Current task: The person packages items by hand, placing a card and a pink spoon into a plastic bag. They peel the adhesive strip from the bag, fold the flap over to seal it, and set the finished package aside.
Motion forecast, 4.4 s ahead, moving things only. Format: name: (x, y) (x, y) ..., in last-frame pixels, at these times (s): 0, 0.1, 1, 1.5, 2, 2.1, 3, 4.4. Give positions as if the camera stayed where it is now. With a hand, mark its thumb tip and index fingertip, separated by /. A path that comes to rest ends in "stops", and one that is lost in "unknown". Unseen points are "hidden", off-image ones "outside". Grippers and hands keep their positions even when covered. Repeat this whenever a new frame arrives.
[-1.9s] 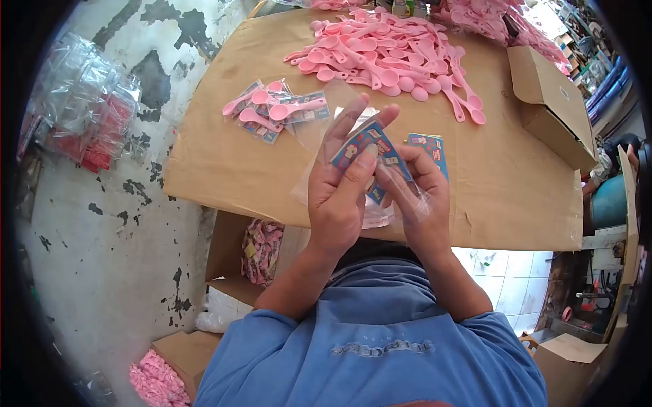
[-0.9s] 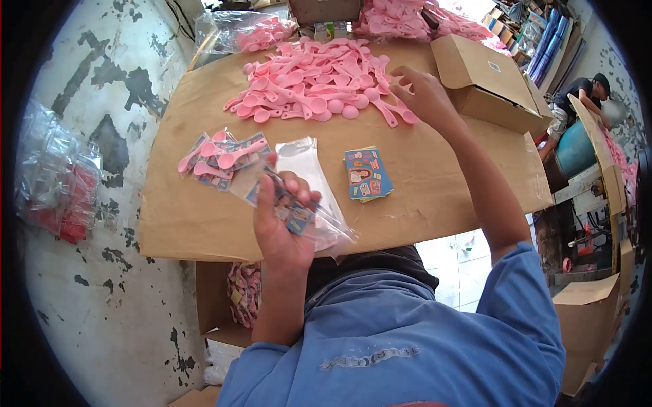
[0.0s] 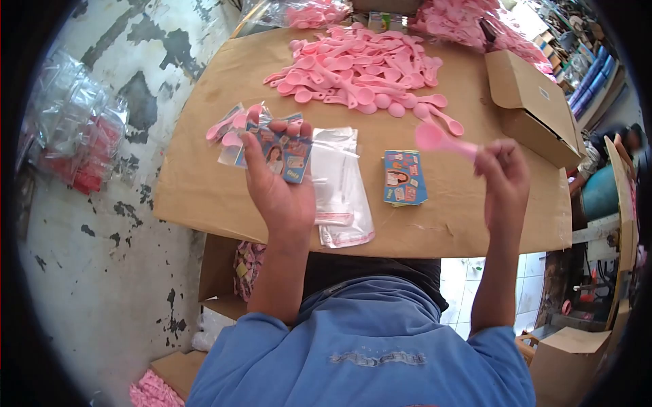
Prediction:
blue printed card: (277, 154) (280, 150) (319, 156) (377, 180) (372, 200) (375, 206) (375, 206) (375, 196)
clear plastic bag: (287, 156) (291, 153) (334, 168) (404, 206) (376, 185) (378, 191) (377, 198) (380, 198)
pink plastic spoon: (446, 142) (415, 172) (313, 148) (374, 177) (375, 178) (375, 179) (376, 181) (372, 185)
left hand: (238, 138)/(256, 113) (241, 133)/(259, 108) (306, 124)/(320, 108) (332, 136)/(359, 123) (385, 181)/(373, 137) (386, 189)/(374, 143) (381, 190)/(381, 163) (369, 199)/(372, 176)
right hand: (482, 155)/(485, 153) (457, 179)/(460, 177) (391, 209)/(387, 197) (397, 191)/(390, 167) (421, 161)/(431, 136) (413, 157)/(416, 139) (438, 177)/(429, 168) (418, 182)/(422, 149)

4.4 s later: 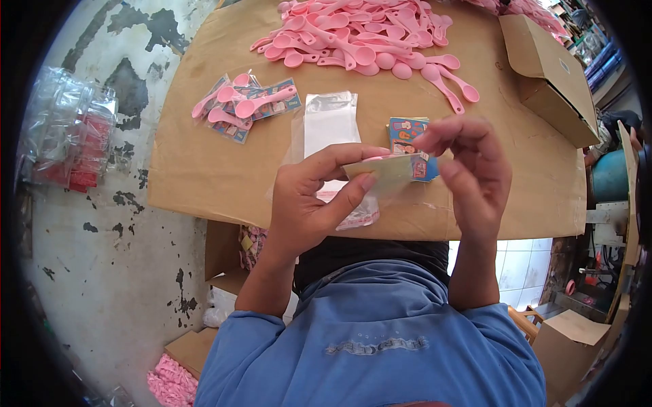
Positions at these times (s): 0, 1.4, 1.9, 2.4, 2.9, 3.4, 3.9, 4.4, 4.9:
blue printed card: (379, 173) (232, 116) stops
clear plastic bag: (385, 175) (231, 113) stops
pink plastic spoon: (375, 159) (228, 107) stops
blue printed card: (411, 142) (449, 115) (371, 163) (375, 155) (370, 149) (344, 151) (340, 169) (259, 146) (261, 86)
clear plastic bag: hidden (259, 149) (291, 137) (308, 117) (338, 143) (353, 152) (363, 187) (281, 158) (282, 91)
pink plastic spoon: (441, 86) (441, 86) (441, 86) (441, 86) (441, 86) (441, 86) (441, 86) (441, 86) (463, 76)
left hand: (370, 183)/(373, 154) (260, 145)/(260, 141) (304, 131)/(304, 110) (333, 132)/(338, 112) (349, 143)/(353, 118) (356, 162)/(345, 113) (330, 153)/(328, 99) (244, 126)/(256, 102) (229, 65)/(247, 48)
right hand: (432, 164)/(437, 122) (466, 117)/(468, 122) (396, 170)/(389, 159) (405, 164)/(400, 155) (405, 160)/(402, 149) (378, 163)/(372, 153) (369, 186)/(383, 182) (438, 133)/(437, 121) (482, 104)/(482, 94)

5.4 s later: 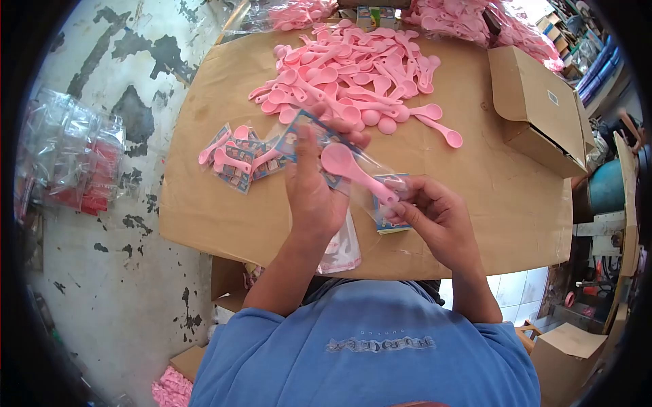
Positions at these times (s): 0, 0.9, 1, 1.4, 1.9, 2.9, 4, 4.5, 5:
blue printed card: (318, 151) (348, 174) (354, 181) (371, 208) (367, 223) (355, 224) (378, 224) (376, 207) (331, 203)
clear plastic bag: (341, 163) (359, 199) (365, 205) (375, 186) (372, 199) (360, 201) (381, 221) (374, 205) (331, 203)
pink plastic spoon: (357, 173) (334, 173) (343, 178) (370, 176) (374, 198) (352, 200) (373, 199) (362, 197) (335, 199)
left hand: (297, 127)/(320, 106) (317, 146)/(355, 133) (326, 150)/(366, 140) (358, 184)/(367, 151) (373, 203)/(364, 153) (351, 203)/(353, 175) (340, 207)/(348, 199) (357, 210)/(355, 173) (308, 208)/(309, 193)
right hand: (400, 204)/(392, 188) (382, 190)/(362, 172) (372, 194)/(344, 182) (373, 197)/(387, 146) (385, 172)/(386, 151) (560, 158)/(562, 133) (398, 196)/(388, 199) (383, 194)/(389, 171) (498, 188)/(466, 186)

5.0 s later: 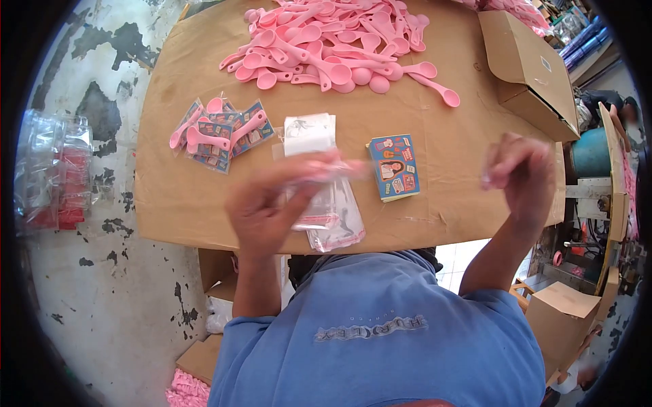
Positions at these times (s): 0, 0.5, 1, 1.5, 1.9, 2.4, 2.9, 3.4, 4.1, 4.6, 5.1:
blue printed card: (326, 173) (204, 141) stops
clear plastic bag: (326, 173) (202, 141) stops
pink plastic spoon: (331, 168) (200, 146) stops
blue printed card: (394, 166) (394, 166) (415, 151) (449, 169) (376, 265) (383, 279) (344, 289) (327, 252) (340, 258) (330, 246) (269, 223)
clear plastic bag: hidden hidden (305, 173) (263, 183) (264, 220) (285, 250) (317, 258) (339, 241) (358, 253) (340, 239) (280, 224)
left hand: (310, 182)/(312, 164) (257, 164)/(244, 144) (284, 172)/(279, 180) (252, 192)/(255, 191) (267, 230)/(270, 208) (286, 255)/(289, 235) (317, 252)/(317, 233) (340, 242)/(339, 218) (335, 233)/(317, 169) (316, 213)/(328, 176) (239, 209)/(254, 174)
right hand: (521, 150)/(487, 148) (430, 153)/(438, 153) (415, 156)/(420, 159) (453, 178)/(450, 170) (396, 252)/(392, 241) (398, 266)/(392, 252) (370, 273)/(365, 257) (371, 250)/(373, 237) (363, 245)/(376, 232) (374, 246)/(384, 244) (405, 178)/(430, 166)

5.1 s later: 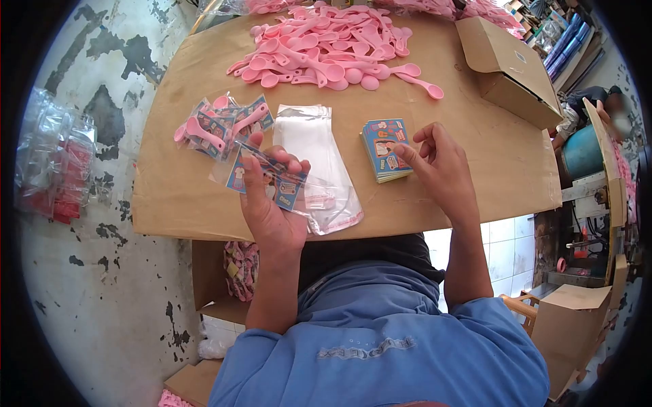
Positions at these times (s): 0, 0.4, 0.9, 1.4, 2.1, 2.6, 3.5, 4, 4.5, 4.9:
blue printed card: (267, 178) (280, 181) (261, 200) (274, 188) (253, 181) (247, 164) (294, 164) (366, 171) (350, 195) (354, 198)
clear plastic bag: (277, 183) (289, 186) (272, 204) (284, 193) (257, 184) (254, 166) (308, 176) (367, 143) (351, 177) (354, 179)
pink plastic spoon: hidden hidden hidden hidden (433, 88) (336, 190) (289, 155) (375, 140) (354, 169) (349, 167)
left hand: (239, 160)/(256, 135) (258, 161)/(275, 138) (250, 184)/(264, 158) (259, 172)/(273, 149) (233, 162)/(252, 142) (212, 151)/(234, 123) (277, 134)/(305, 117) (304, 153)/(325, 125) (355, 177)/(337, 131) (365, 194)/(346, 135)
right hand: (398, 150)/(420, 143) (407, 91)/(412, 78) (365, 82)/(360, 58) (410, 89)/(409, 77) (432, 97)/(434, 91) (364, 204)/(352, 189) (378, 190)/(363, 174) (374, 172)/(374, 139) (376, 147)/(376, 124) (369, 139)/(368, 124)

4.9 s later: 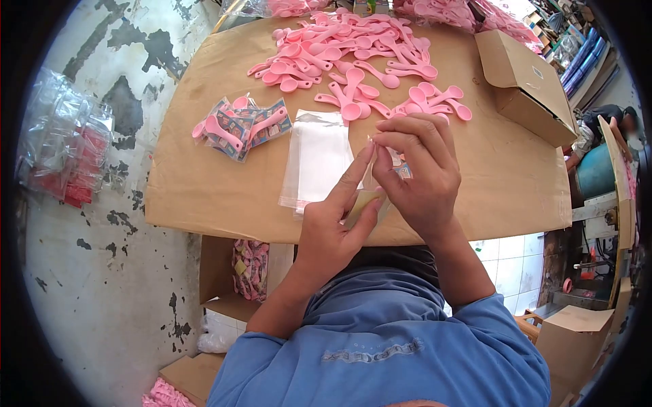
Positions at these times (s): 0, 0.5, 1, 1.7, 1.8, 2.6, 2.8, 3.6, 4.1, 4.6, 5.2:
blue printed card: (365, 207) (355, 201) (369, 204) (351, 198) (338, 192) (274, 162) (253, 168) (209, 149) stops
clear plastic bag: (367, 188) (356, 181) (369, 197) (351, 196) (340, 191) (274, 162) (253, 166) (208, 147) stops
pink plastic spoon: (362, 177) (356, 175) (368, 178) (352, 187) (340, 187) (272, 161) (251, 165) (209, 145) stops
blue printed card: (400, 165) (400, 165) (400, 165) (400, 165) (400, 165) (400, 165) (400, 147) (431, 148) (435, 174) (289, 236) (305, 194)
clear plastic bag: hidden hidden hidden hidden hidden hidden (298, 169) (298, 166) (273, 151) (269, 169) (291, 166)
left hand: (377, 203)/(362, 145) (357, 187)/(352, 154) (346, 185)/(351, 169) (346, 204)/(342, 176) (325, 194)/(328, 171) (279, 168)/(274, 161) (255, 166)/(251, 162) (288, 168)/(286, 176) (269, 167)/(277, 166) (253, 166)/(260, 162) (282, 163)/(286, 146)
right hand: (383, 149)/(384, 136) (442, 160)/(437, 150) (395, 175)/(388, 170) (377, 190)/(387, 163) (396, 175)/(409, 149) (411, 157)/(424, 162) (413, 157)/(426, 163) (432, 148)/(430, 156) (448, 155)/(441, 153) (327, 198)/(335, 193) (349, 180)/(346, 177)

